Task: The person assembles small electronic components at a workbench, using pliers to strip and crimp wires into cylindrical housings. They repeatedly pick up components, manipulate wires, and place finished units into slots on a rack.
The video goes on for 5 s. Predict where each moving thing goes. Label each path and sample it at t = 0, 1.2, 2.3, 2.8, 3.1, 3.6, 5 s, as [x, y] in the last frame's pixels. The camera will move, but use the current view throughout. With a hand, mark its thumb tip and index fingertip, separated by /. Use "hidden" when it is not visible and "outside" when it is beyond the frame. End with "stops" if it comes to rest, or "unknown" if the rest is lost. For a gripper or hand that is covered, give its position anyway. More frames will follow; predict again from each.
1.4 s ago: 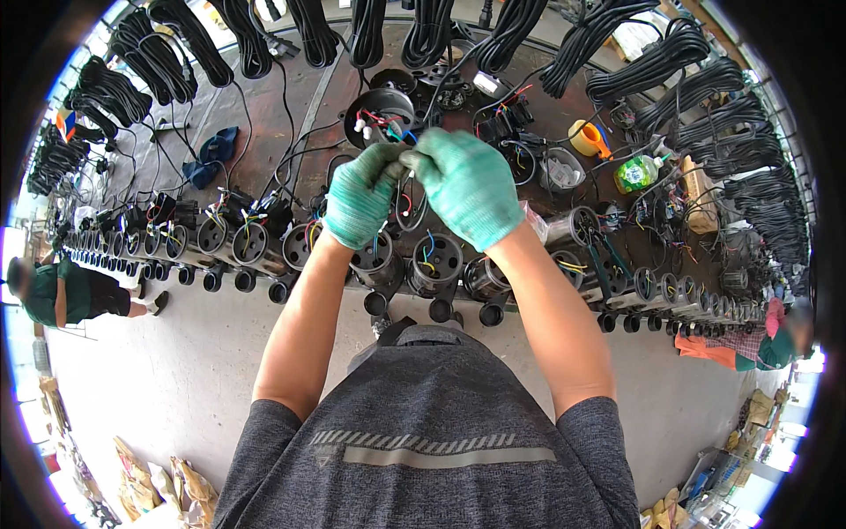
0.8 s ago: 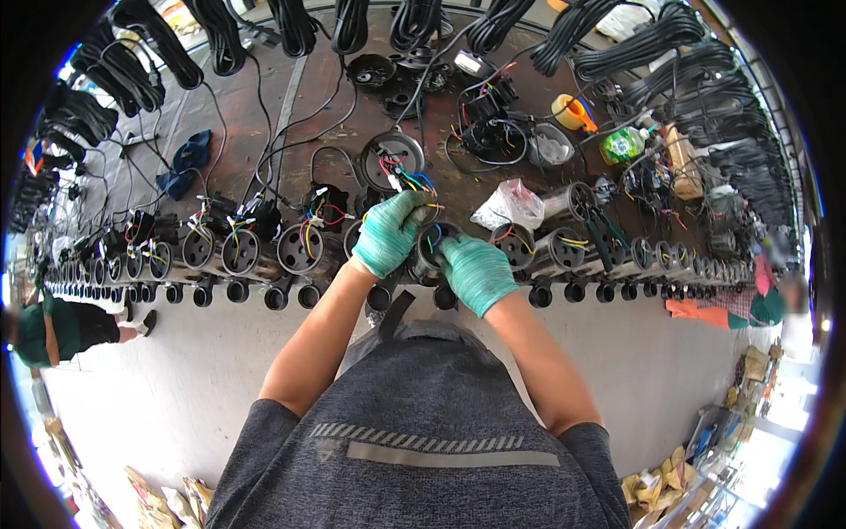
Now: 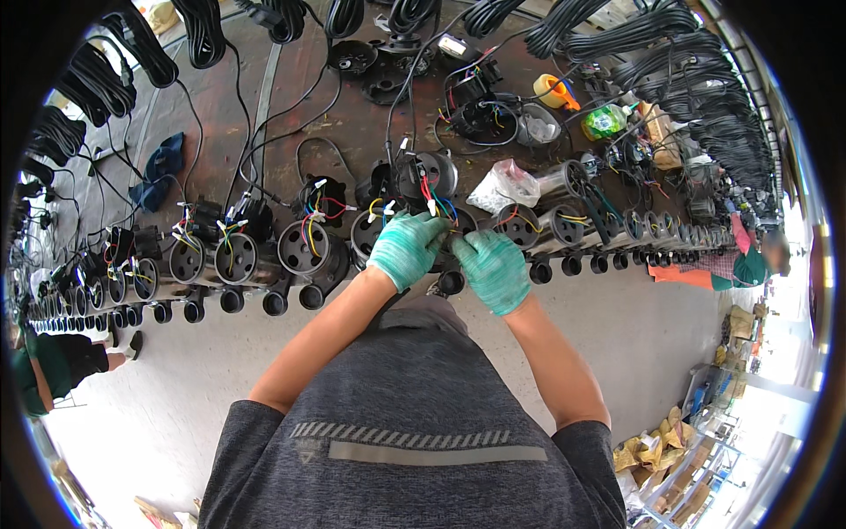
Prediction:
black round pump cap with coloured wires: [427, 179] [446, 191] [449, 192] [449, 192] [446, 192] [440, 204] [449, 196]
left hand: [440, 233]/[446, 225] [444, 252]/[452, 243] [441, 252]/[454, 244] [437, 254]/[456, 240] [438, 252]/[454, 240] [427, 271]/[440, 255] [436, 262]/[438, 253]
right hand: [466, 258]/[461, 246] [463, 252]/[451, 256] [479, 252]/[476, 239] [461, 251]/[449, 258] [494, 217]/[505, 219] [514, 196]/[511, 193] [459, 255]/[459, 247]

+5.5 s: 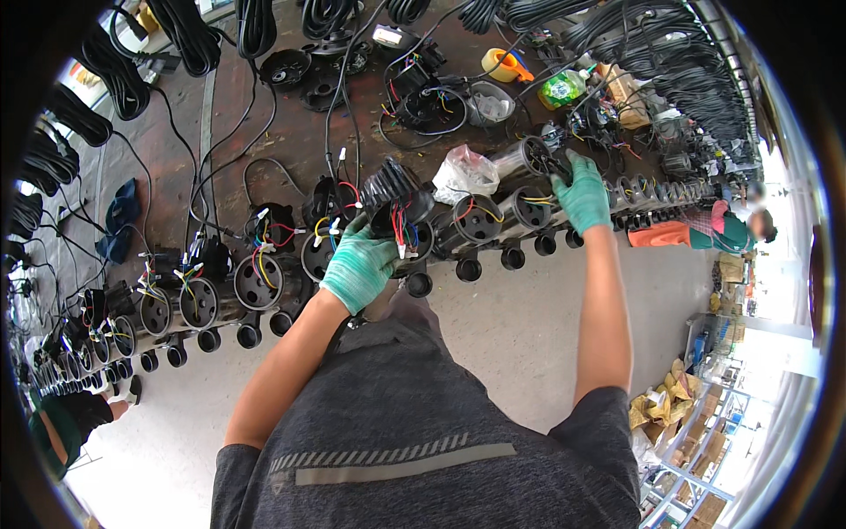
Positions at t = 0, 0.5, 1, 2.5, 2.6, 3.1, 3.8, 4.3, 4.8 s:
crimping pliers with dark green handles: [560, 168] [552, 196] [423, 278] [529, 193] [524, 195] [536, 210] stops
left hand: [393, 263]/[403, 250] [393, 264]/[402, 251] [395, 266]/[399, 255] [396, 264]/[396, 251] [394, 264]/[393, 253] [395, 263]/[393, 252] [393, 242]/[405, 208] [392, 235]/[403, 225] [390, 231]/[400, 222]
right hand: [554, 180]/[567, 151] [548, 219]/[562, 177] [432, 302]/[439, 254] [526, 205]/[538, 180] [516, 202]/[526, 179] [424, 220]/[423, 219] [413, 237]/[416, 229] [408, 238]/[415, 233] [406, 237]/[408, 231]

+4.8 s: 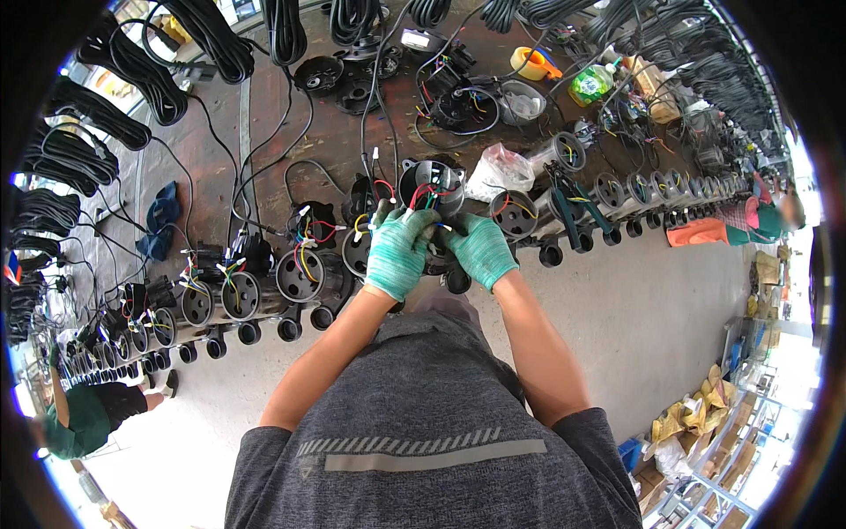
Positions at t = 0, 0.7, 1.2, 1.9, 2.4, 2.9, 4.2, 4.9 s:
black round pump cap with coloured wires: [432, 188] [457, 203] [451, 195] stops
left hand: [428, 227]/[437, 218] [436, 238]/[442, 225] [437, 236]/[444, 228] [439, 239]/[442, 219] [443, 241]/[445, 219] [434, 240]/[443, 221] stops
right hand: [444, 234]/[446, 228] [459, 251]/[457, 241] [464, 255]/[463, 245] [461, 237]/[458, 225] [456, 232]/[457, 224] [455, 233]/[448, 241] [452, 240]/[457, 229] [450, 235]/[455, 235]

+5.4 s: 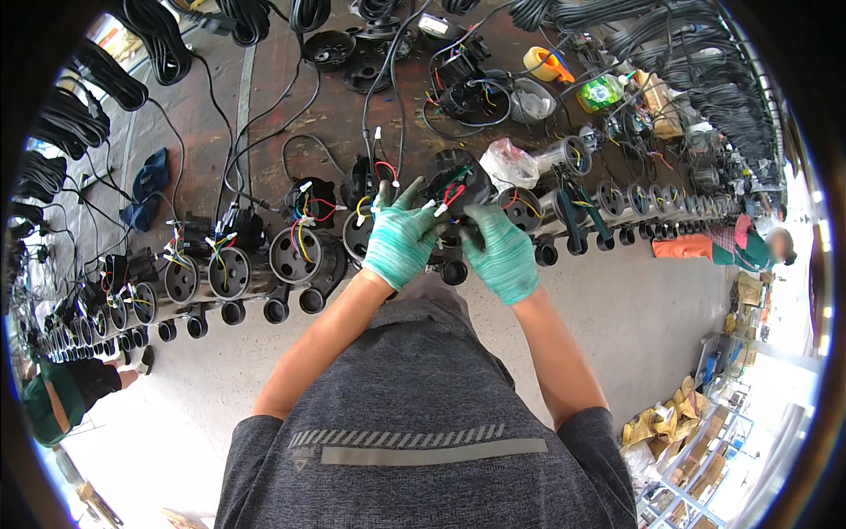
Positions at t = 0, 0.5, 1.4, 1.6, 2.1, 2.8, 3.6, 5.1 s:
right hand: [465, 229]/[468, 212] [457, 230]/[461, 222] [461, 231]/[457, 220] [456, 230]/[458, 221] [515, 161]/[511, 154] [504, 170]/[501, 168] [518, 150]/[518, 145] [455, 220]/[454, 212]

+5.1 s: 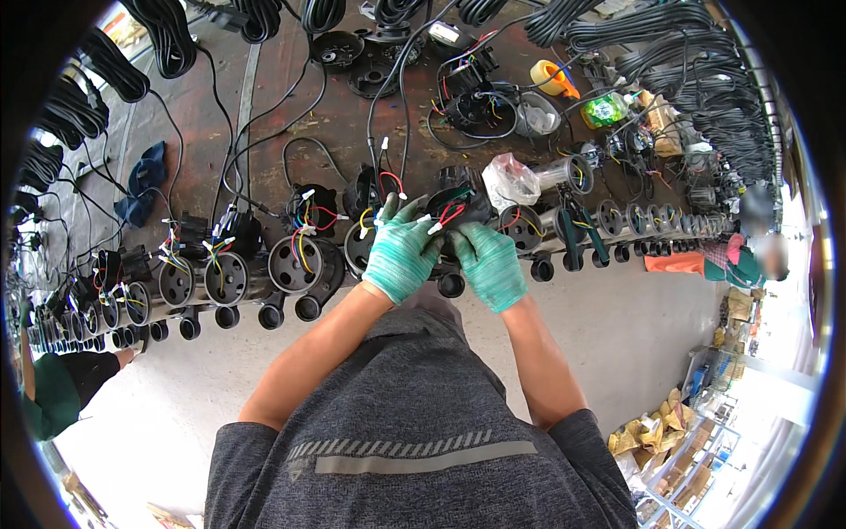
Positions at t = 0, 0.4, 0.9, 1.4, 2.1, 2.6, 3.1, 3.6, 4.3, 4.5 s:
black round pump cap with coloured wires: [456, 201] [456, 199] [451, 195] [452, 195] [459, 200] [459, 196] [449, 190] [439, 186] [431, 183] [432, 182]
crimping pliers with dark green handles: [576, 227] [576, 227] [569, 218] [470, 265] [455, 260] [460, 263] [597, 202] stops
left hand: [435, 243]/[440, 227] [433, 240]/[438, 223] [433, 236]/[440, 225] [434, 237]/[439, 223] [430, 238]/[437, 219] [433, 237]/[440, 218] [429, 230]/[437, 220] [419, 234]/[425, 219] [406, 224]/[403, 208] [404, 224]/[402, 210]
right hand: [457, 235]/[456, 228] [453, 232]/[453, 226] [560, 247]/[589, 202] [472, 285]/[486, 240] [457, 278]/[467, 238] [459, 286]/[472, 233] [576, 215]/[602, 186] [546, 199]/[549, 178] [447, 208]/[452, 201] [450, 210]/[450, 205]

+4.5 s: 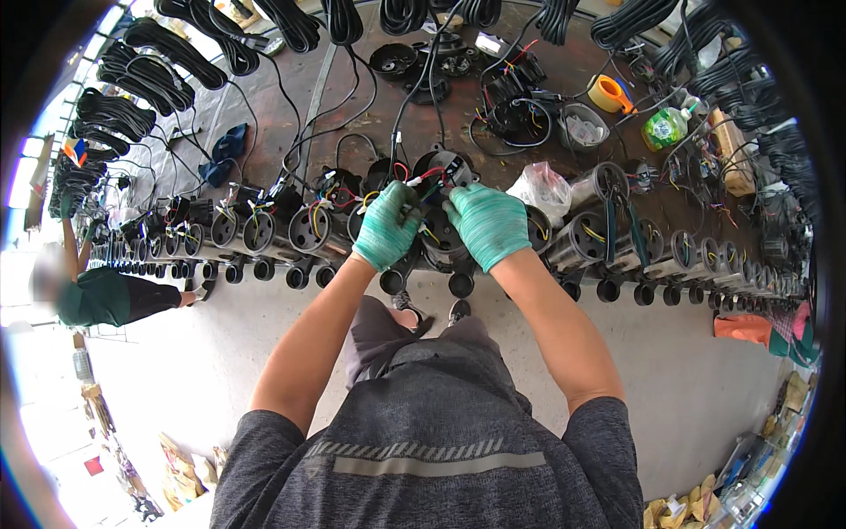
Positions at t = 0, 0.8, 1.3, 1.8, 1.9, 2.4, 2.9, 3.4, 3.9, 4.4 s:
black round pump cap with coloured wires: [443, 177] [443, 178] [442, 174] [426, 172] [426, 172] [428, 180] stops
left hand: [415, 214]/[413, 200] [420, 215]/[418, 200] [423, 219]/[421, 205] [427, 192]/[432, 171] [425, 190]/[430, 173] [419, 185]/[425, 169] [419, 188]/[425, 174] [424, 188]/[427, 175] [430, 214]/[437, 203] [442, 216]/[446, 210]
right hand: [455, 204]/[459, 201] [456, 193]/[457, 185] [465, 204]/[469, 201] [430, 182]/[439, 178] [437, 185]/[447, 182] [433, 250]/[435, 234] [428, 233]/[438, 233] [442, 238]/[454, 228] [457, 241]/[462, 234] [462, 233]/[457, 225]

